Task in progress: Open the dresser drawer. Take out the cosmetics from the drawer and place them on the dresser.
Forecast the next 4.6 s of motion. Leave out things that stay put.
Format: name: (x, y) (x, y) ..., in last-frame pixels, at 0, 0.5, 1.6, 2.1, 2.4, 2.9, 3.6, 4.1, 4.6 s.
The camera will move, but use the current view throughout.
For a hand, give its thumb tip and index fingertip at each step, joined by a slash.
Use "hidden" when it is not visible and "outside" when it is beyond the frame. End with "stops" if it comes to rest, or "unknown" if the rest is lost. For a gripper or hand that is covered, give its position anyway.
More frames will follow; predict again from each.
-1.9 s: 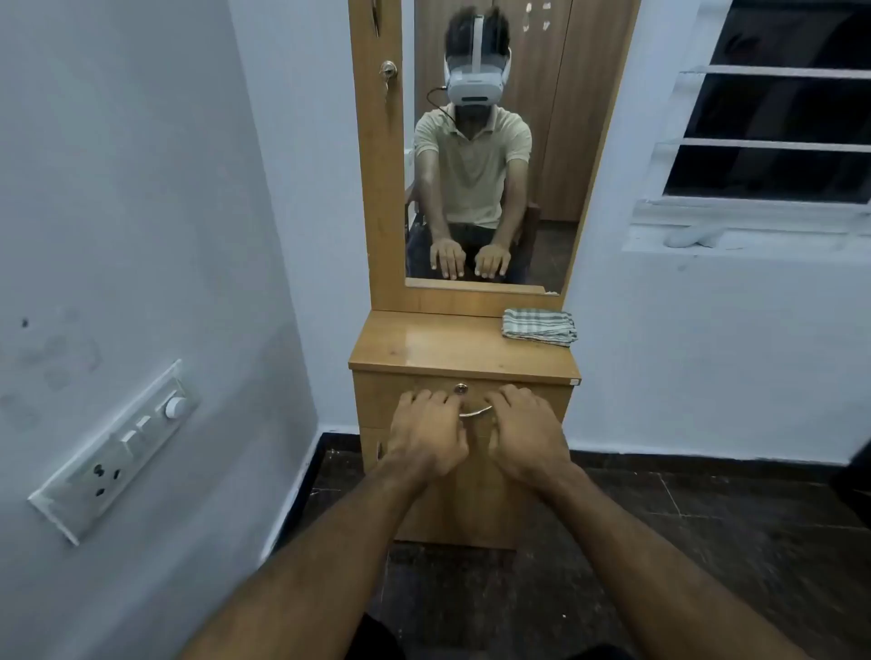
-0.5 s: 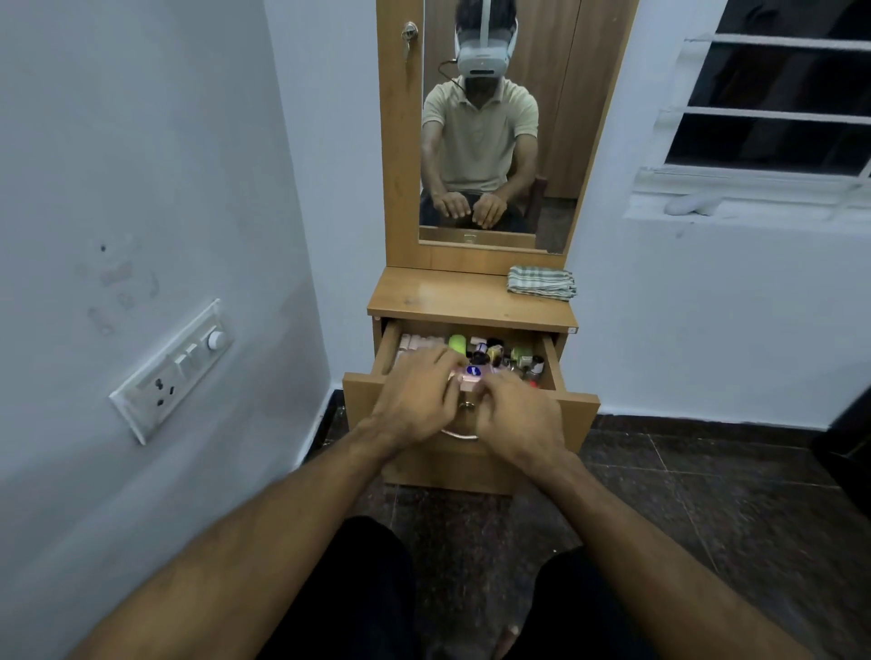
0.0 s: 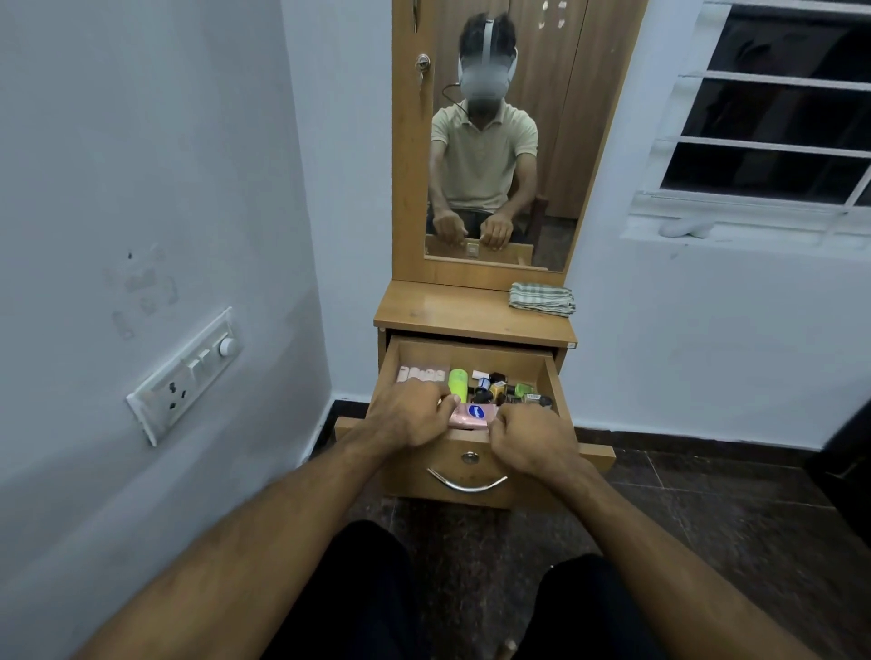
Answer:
pink Vaseline tube: (470, 415) (462, 404) (466, 285) (463, 250) stops
clear box of press-on nails: (421, 377) (421, 377) (421, 365) (425, 366) (425, 366) (427, 389) (424, 401) (422, 302) (421, 298)
left hand: (456, 394)/(443, 400) (442, 411)/(441, 382) (431, 387)/(430, 355) (445, 389)/(433, 362) (442, 385)/(430, 363) (430, 395)/(432, 371) (436, 399)/(433, 382) (396, 307)/(386, 293) (400, 308)/(392, 301)
right hand: (491, 417)/(497, 430) (486, 410)/(487, 429) (460, 312)/(468, 307) (463, 267)/(474, 257) (464, 263)/(476, 250) (456, 337)/(460, 319) (459, 372)/(457, 364) (476, 335)/(469, 348) (436, 329)/(428, 308)

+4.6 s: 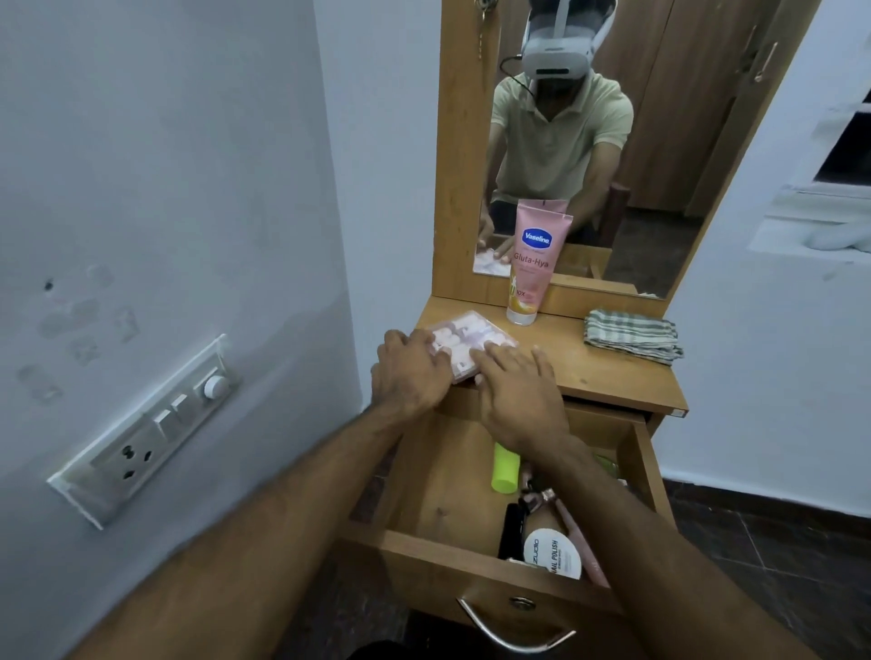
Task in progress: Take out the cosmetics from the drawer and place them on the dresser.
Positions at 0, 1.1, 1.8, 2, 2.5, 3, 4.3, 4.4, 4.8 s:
clear box of press-on nails: (465, 342) (458, 318) stops
lime green stick container: (506, 467) (506, 467) (510, 433) (507, 414) (511, 394) (519, 318) stops
black cosmetic tube: (512, 531) (512, 531) (512, 531) (512, 531) (512, 531) (512, 531) (535, 419) (548, 378) (536, 333)
left hand: (437, 345)/(428, 332) (447, 351)/(440, 305) (491, 447)/(495, 416) (498, 440)/(496, 410) (504, 423)/(492, 389) (509, 450)/(498, 407) (484, 439)/(494, 422) stops
right hand: (484, 378)/(476, 346) (486, 345)/(488, 335) (517, 435)/(518, 417) (514, 416)/(518, 389) (495, 407)/(511, 385) (503, 331)/(525, 311) (536, 424)/(551, 388) (543, 387)/(563, 351) (530, 344)/(554, 313)

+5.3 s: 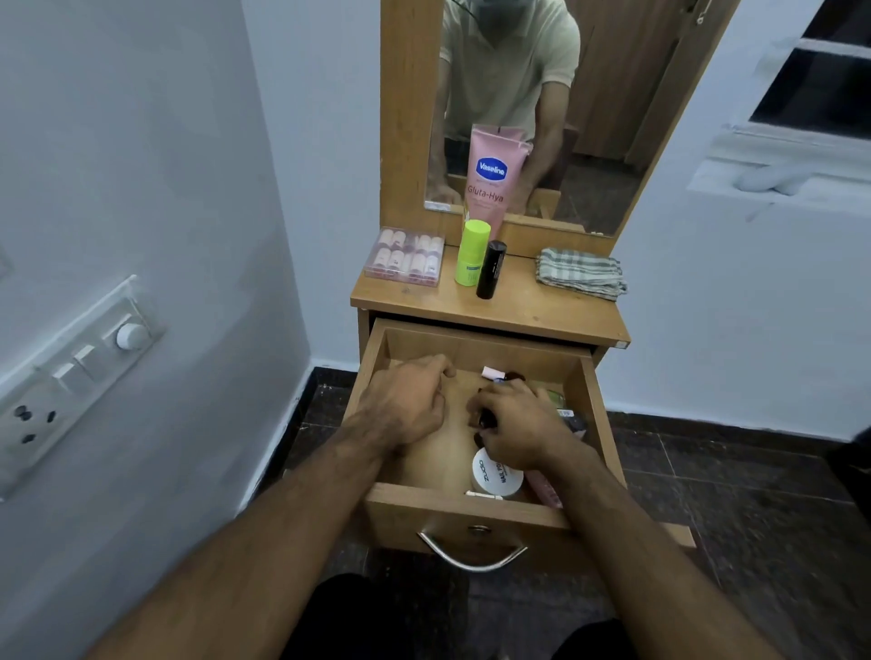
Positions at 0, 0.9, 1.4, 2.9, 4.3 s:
yellow nail polish bottle: (498, 396) (478, 381) (494, 340) (514, 252) (514, 252)
left hand: (438, 389)/(451, 368) (479, 402)/(467, 380) (466, 383)/(464, 343) (438, 393)/(449, 377) (441, 389)/(453, 375)
right hand: (485, 431)/(468, 409) (482, 370)/(489, 338) (497, 354)/(498, 330) (473, 417)/(458, 389) (523, 369)/(526, 358)

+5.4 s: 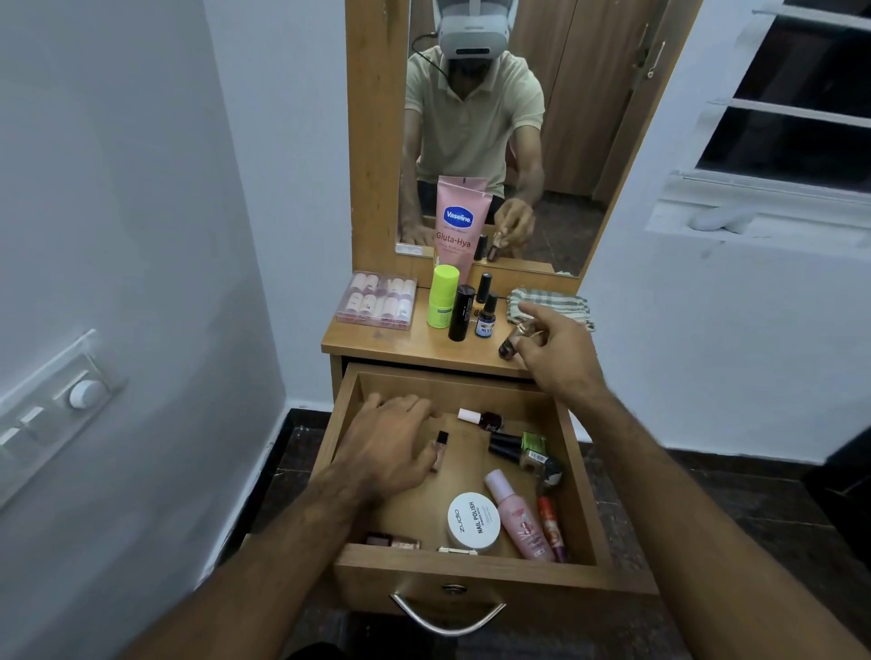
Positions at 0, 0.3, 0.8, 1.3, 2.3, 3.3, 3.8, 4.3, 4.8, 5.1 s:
small dark nail polish with metallic cap: (514, 340) (504, 332) (524, 329) (508, 311) stops
beige nail polish bottle: (521, 457) (521, 457) (521, 457) (521, 457) (501, 351) (499, 330) stops
green nail polish bottle: (524, 442) (524, 442) (524, 442) (524, 442) (524, 442) (507, 405) (500, 388) (527, 331) stops
dark nail polish with white cap: (480, 419) (480, 419) (480, 419) (480, 419) (480, 419) (480, 419) (480, 419) (480, 419) (477, 425) (473, 403)
left hand: (440, 439)/(440, 405) (437, 440)/(439, 407) (435, 441)/(435, 411) (434, 440)/(435, 412) (433, 443)/(435, 414) (432, 448)/(433, 416) (426, 443)/(433, 409) stops
right hand: (517, 334)/(522, 301) (502, 324)/(513, 302) (512, 335)/(524, 320) (494, 324)/(514, 302) (499, 347)/(500, 339) (510, 438)/(513, 437) (505, 394)/(498, 376) (537, 333)/(537, 312) (488, 440)/(481, 415) (469, 412)/(469, 397)

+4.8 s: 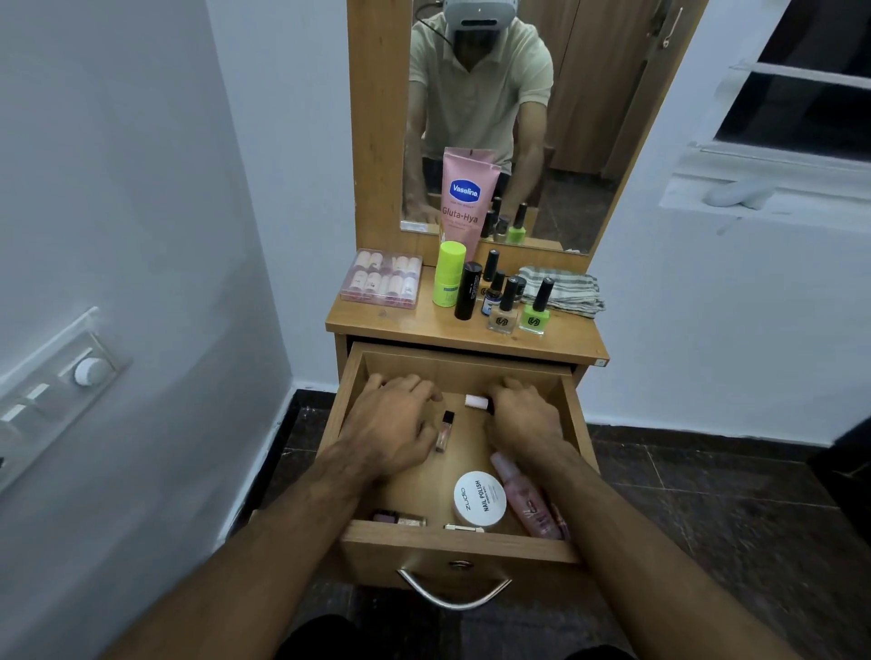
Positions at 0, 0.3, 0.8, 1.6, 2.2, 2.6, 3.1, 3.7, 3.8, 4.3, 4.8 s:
dark nail polish with white cap: (483, 404) (479, 382) (474, 308) stops
small lip gloss with black cap: (444, 431) (444, 431) (444, 431) (440, 417) (440, 396) (439, 390) (410, 325) (428, 315) stops
mauve nail polish bottle: (399, 520) (399, 520) (399, 520) (399, 520) (399, 520) (399, 520) (399, 520) (399, 520) (399, 520) (403, 491) (445, 383)
left hand: (432, 421)/(439, 390) (430, 419)/(438, 391) (428, 417)/(435, 392) (422, 416)/(432, 387) (430, 389)/(443, 380) (433, 387)/(440, 370) (409, 320)/(403, 313) (442, 327)/(421, 295) (429, 331)/(408, 302) (427, 381)/(426, 387) (441, 393)/(442, 373)
right hand: (494, 419)/(487, 395) (475, 391)/(475, 376) (467, 313)/(481, 297) (448, 434)/(441, 428) (443, 413)/(452, 399) (441, 405)/(453, 389) (467, 374)/(477, 352) (456, 383)/(463, 375) (419, 441)/(429, 432) (408, 499)/(415, 491) (455, 384)/(457, 359)

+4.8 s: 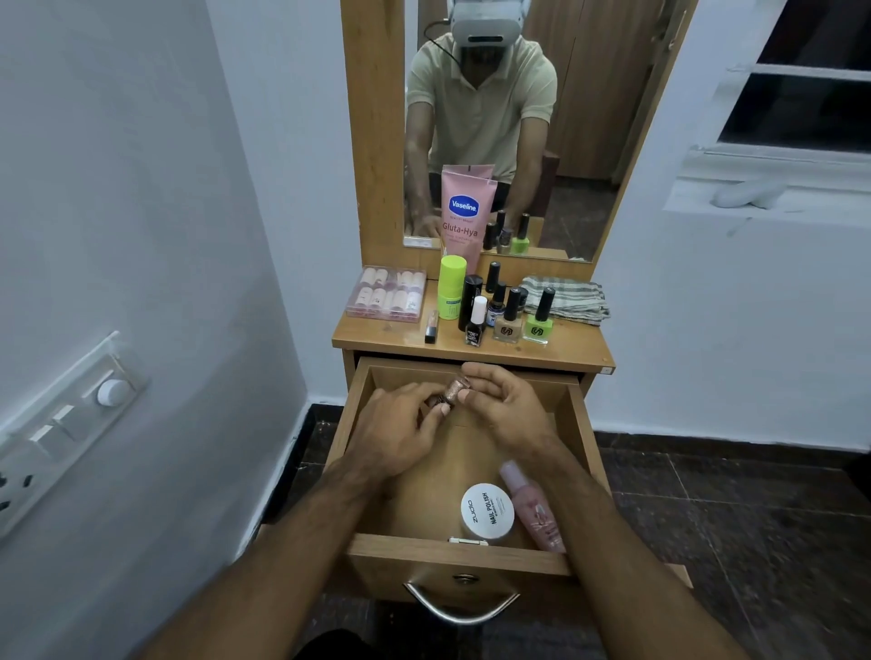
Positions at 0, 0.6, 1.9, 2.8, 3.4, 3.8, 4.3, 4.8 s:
mauve nail polish bottle: (449, 395) (443, 398) (534, 325) stops
pink spray bottle: (531, 508) (531, 508) (531, 508) (476, 433) (378, 322) stops
dark nail polish with silver cap: (565, 461) (565, 461) (565, 461) (565, 461) (565, 461) (565, 461) (511, 497) (470, 425)
left hand: (445, 405)/(447, 385) (451, 405)/(446, 388) (457, 444)/(452, 413) (451, 402)/(456, 401) (331, 308)/(333, 309) (345, 306)/(320, 302) (471, 433)/(477, 411) (479, 428)/(477, 402)
right hand: (460, 396)/(460, 371) (459, 397)/(456, 381) (511, 395)/(520, 385) (455, 425)/(467, 408) (489, 387)/(502, 374) (499, 407)/(501, 413) (486, 466)/(492, 453) (468, 416)/(489, 404)

